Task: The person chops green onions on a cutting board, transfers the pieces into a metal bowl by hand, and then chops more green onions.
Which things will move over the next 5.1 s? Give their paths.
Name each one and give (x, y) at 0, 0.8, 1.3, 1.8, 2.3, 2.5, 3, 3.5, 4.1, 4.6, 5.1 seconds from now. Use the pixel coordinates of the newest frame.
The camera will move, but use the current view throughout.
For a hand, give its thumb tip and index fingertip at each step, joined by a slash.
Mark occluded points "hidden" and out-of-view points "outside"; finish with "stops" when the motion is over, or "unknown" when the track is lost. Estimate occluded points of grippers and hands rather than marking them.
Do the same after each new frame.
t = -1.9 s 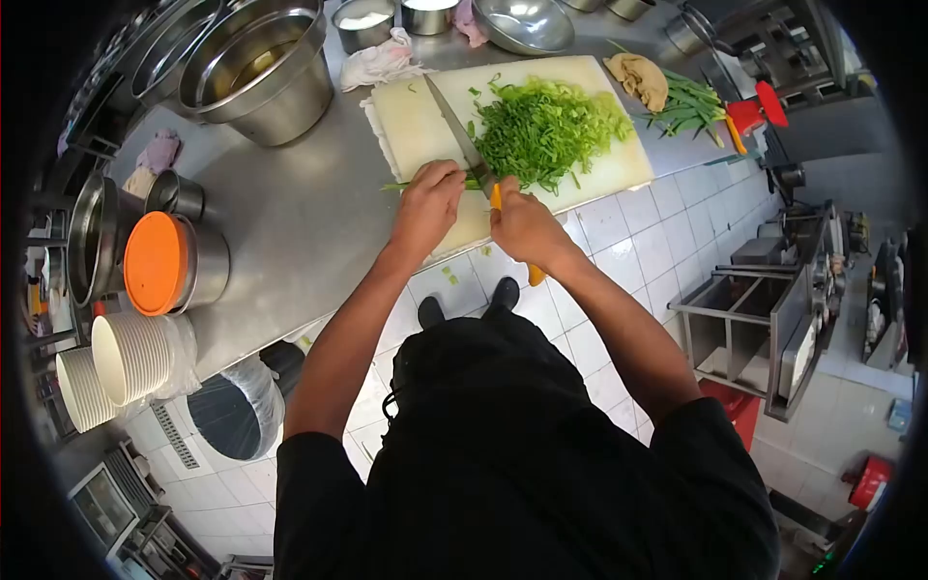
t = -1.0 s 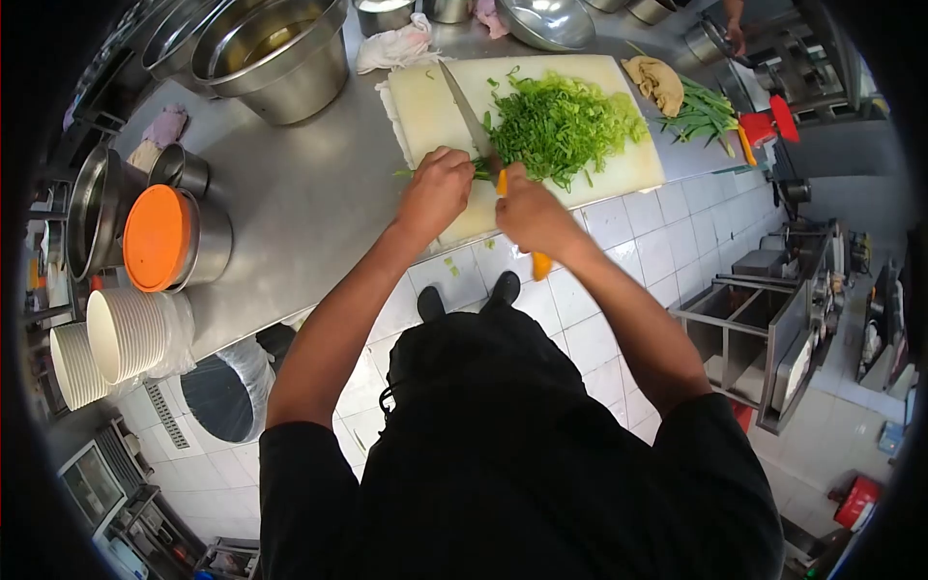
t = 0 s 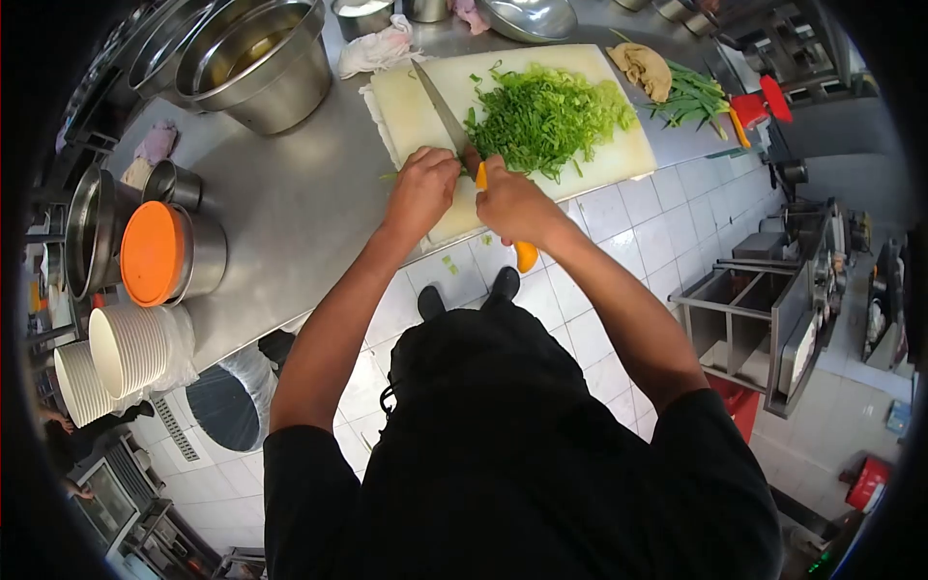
chef's knife with orange handle: (471, 159) (467, 160) (458, 151) (482, 157) (490, 165) (483, 164) (483, 155) (472, 155) (474, 157) (468, 149) (466, 152)
small bunch of green onion tips: (428, 173) (425, 171) (429, 168) (445, 168) (470, 164) (467, 163) (464, 166) stops
left hand: (452, 175)/(456, 171) (444, 177)/(449, 174) (445, 179)/(450, 175) (449, 174)/(452, 169) (471, 171)/(473, 166) (470, 170)/(471, 164) (456, 170)/(463, 163) (456, 168)/(458, 163) (445, 177)/(454, 173) (447, 165)/(450, 164) (446, 165)/(447, 162)
right hand: (482, 195)/(491, 189) (481, 196)/(486, 183) (475, 198)/(482, 181) (490, 190)/(503, 176) (502, 199)/(500, 144) (495, 204)/(496, 150) (492, 188)/(489, 128) (482, 196)/(480, 137) (487, 193)/(480, 137) (476, 182)/(473, 126) (477, 185)/(472, 126)

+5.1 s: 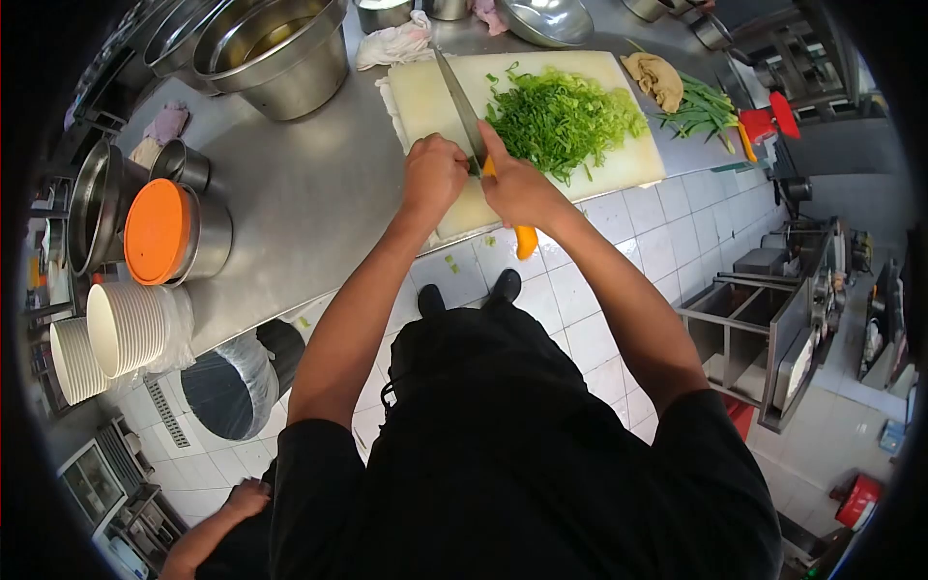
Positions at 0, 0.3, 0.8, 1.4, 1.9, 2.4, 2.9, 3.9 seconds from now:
chef's knife with orange handle: (481, 149) (477, 157) (476, 162) (476, 161) (470, 148) (470, 154) (475, 154) (469, 182)
small bunch of green onion tips: (470, 165) (469, 165) (469, 165) (464, 165) (462, 166) (462, 167) (461, 166) (221, 404)
left hand: (459, 162)/(460, 159) (459, 163)/(459, 159) (459, 167)/(461, 160) (448, 171)/(455, 169) (446, 171)/(456, 168) (456, 177)/(457, 171) (452, 170)/(455, 164) (216, 408)/(198, 412)
right hand: (490, 182)/(488, 124) (486, 194)/(484, 138) (487, 210)/(490, 148) (485, 194)/(481, 132) (479, 185)/(480, 127) (482, 195)/(479, 134) (485, 193)/(482, 135) (489, 226)/(488, 196)

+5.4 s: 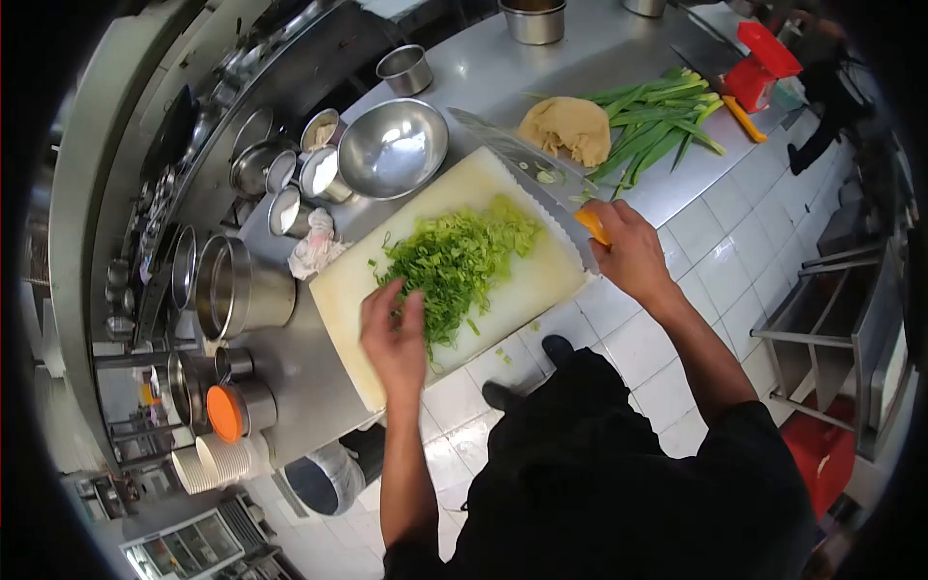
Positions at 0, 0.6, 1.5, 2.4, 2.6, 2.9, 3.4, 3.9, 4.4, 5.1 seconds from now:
chef's knife with orange handle: (558, 194) (522, 268) (548, 182) stops
shallow round metal bowl: (392, 148) (392, 148) (394, 149) (496, 453) (543, 393) (541, 379) (529, 381) (527, 383) (507, 396) (497, 395)
pile of chopped green onions: (452, 264) (452, 264) (452, 264) (425, 291) (427, 295) (425, 323) (421, 308) (415, 338) (414, 328) (496, 402)
left hand: (411, 298)/(397, 279) (456, 318)/(463, 254) (381, 189)/(383, 192) (499, 496)/(496, 483) (547, 433)/(544, 421) (553, 413)/(549, 406) (552, 419)/(548, 410) (554, 415)/(550, 410) (541, 426)/(535, 420) (533, 422)/(525, 415)
right hand: (597, 242)/(590, 210) (592, 275)/(582, 259) (558, 210)/(561, 181) (463, 266)/(455, 219) (478, 279)/(468, 244) (524, 374)/(512, 346) (418, 282)/(406, 232) (500, 374)/(477, 347) (386, 284)/(376, 245) (437, 360)/(426, 342)

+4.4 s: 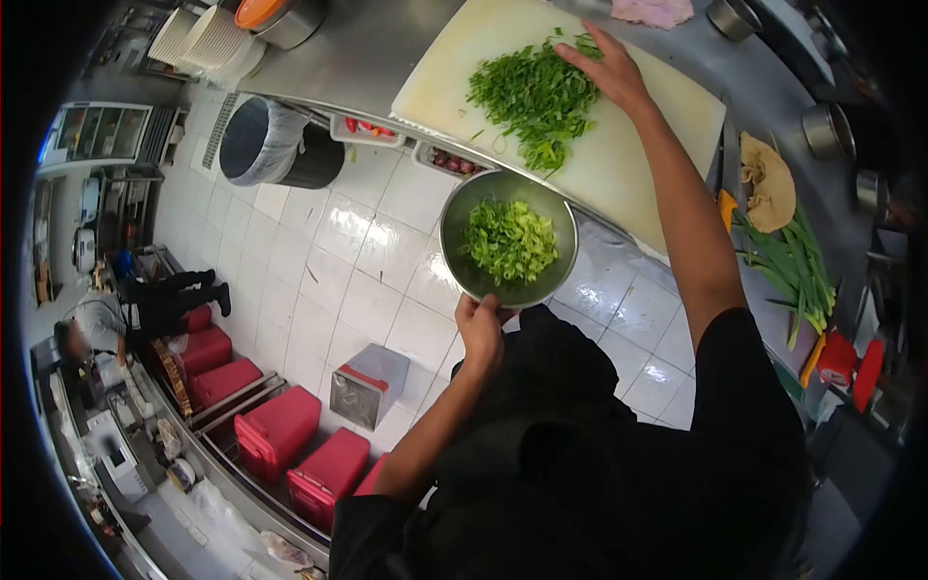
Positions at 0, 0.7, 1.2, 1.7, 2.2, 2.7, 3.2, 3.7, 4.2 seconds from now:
shallow round metal bowl: (509, 239) (503, 229) (493, 218) (484, 222) (396, 241) (294, 118) (345, 36) (361, 6) (361, 6)
pile of chopped green onions: (534, 101) (503, 229) (492, 222) (484, 229) (403, 251) (296, 131) (349, 40) (358, 15) (358, 15)
left hand: (494, 295)/(494, 284) (492, 285)/(493, 272) (485, 272)/(484, 258) (468, 278)/(469, 263) (374, 297)/(380, 283) (260, 178)/(270, 161) (313, 71)/(326, 72) (812, 320)/(822, 309) (820, 319)/(825, 310)
right hand: (561, 53)/(585, 30) (530, 140)/(539, 118) (479, 80)/(482, 60) (477, 112)/(467, 94) (395, 191)/(396, 184) (289, 98)/(277, 84) (633, 203)/(637, 198) (786, 364)/(798, 361) (802, 347)/(806, 338)

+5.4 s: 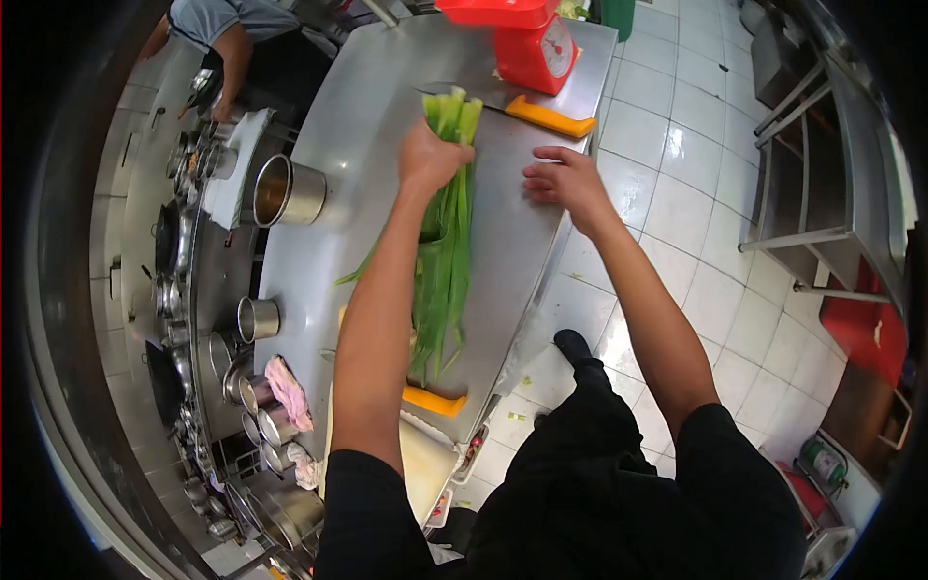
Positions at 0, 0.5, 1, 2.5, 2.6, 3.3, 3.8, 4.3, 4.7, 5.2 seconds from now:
chef's knife with orange handle: (405, 393) (405, 393) (386, 386) (415, 476) (415, 476) (417, 478) (397, 511) (412, 507) (398, 464) (390, 503)
bunch of whole green onions: (444, 225) (245, 469) (326, 517) (373, 477) (373, 475) (378, 469) stops
left hand: (470, 152)/(446, 131) (188, 516)/(145, 477) (336, 531)/(308, 521) (392, 486)/(350, 457) (389, 478)/(349, 455) (359, 464)/(358, 459) (364, 469)/(366, 465) stops
right hand: (534, 168)/(532, 155) (502, 245)/(500, 223) (417, 402)/(398, 376) (432, 508)/(420, 486) (432, 506)/(421, 485) (430, 504)/(426, 487) (412, 535)/(412, 527) (423, 530)/(428, 525) (409, 487)/(412, 480) (401, 526)/(406, 519)

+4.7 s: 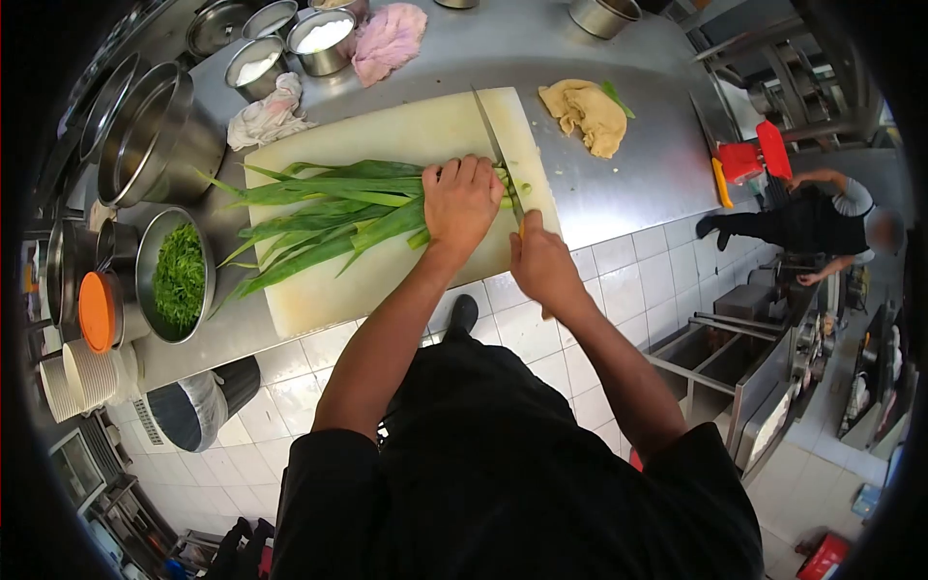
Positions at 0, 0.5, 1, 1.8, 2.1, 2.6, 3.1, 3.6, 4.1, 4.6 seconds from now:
chef's knife with orange handle: (516, 206) (540, 227) (535, 251) (523, 212) (532, 240) (505, 183) (520, 187) (536, 256) (507, 180) (514, 196)
right hand: (513, 236)/(527, 233) (541, 263)/(554, 260) (537, 289)/(550, 281) (521, 240)/(539, 231) (535, 270)/(547, 262) (504, 213)/(518, 205) (520, 215)/(534, 206) (537, 286)/(551, 274) (505, 208)/(520, 201) (513, 226)/(529, 216)

